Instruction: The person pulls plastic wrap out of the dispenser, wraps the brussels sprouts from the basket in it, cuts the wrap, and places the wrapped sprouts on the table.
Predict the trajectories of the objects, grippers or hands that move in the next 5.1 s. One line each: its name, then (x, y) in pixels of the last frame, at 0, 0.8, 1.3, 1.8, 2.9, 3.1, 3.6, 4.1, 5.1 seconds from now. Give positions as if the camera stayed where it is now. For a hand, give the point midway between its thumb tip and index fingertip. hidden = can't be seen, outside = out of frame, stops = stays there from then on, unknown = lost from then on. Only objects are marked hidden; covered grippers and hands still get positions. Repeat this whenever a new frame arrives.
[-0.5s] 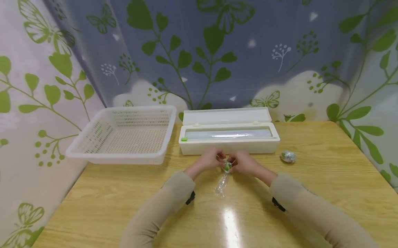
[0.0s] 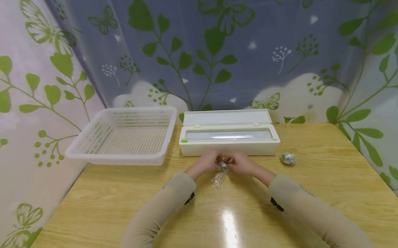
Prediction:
brussels sprout in plastic wrap: (224, 167) (223, 168) (224, 172) (224, 173) (227, 172) (227, 173) (228, 171) (229, 170) (228, 155)
left hand: (219, 164) (219, 161) (221, 167) (220, 165) (225, 167) (225, 168) (228, 168) (229, 168) (228, 152)
right hand: (225, 162) (224, 164) (225, 163) (224, 169) (226, 168) (227, 169) (228, 169) (228, 166) (226, 150)

